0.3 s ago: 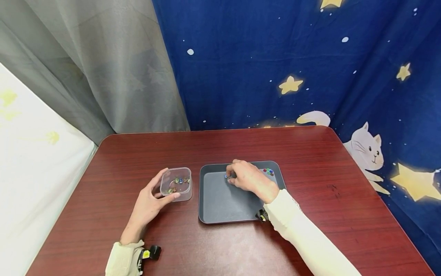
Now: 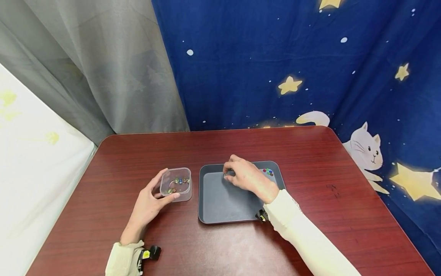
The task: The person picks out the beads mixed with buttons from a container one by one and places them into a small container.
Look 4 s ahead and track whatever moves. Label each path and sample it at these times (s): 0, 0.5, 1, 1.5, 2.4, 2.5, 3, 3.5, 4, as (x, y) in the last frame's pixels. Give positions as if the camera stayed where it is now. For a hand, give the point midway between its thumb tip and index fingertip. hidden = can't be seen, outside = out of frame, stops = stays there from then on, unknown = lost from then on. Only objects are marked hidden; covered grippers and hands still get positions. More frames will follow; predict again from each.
small glass bead: (224, 174) (219, 173) (213, 173) (208, 174) (197, 178) (196, 179) (193, 181) (187, 182) (186, 182)
right hand: (220, 177) (215, 174) (209, 174) (204, 176) (192, 180) (192, 181) (187, 183) (183, 184) (182, 185)

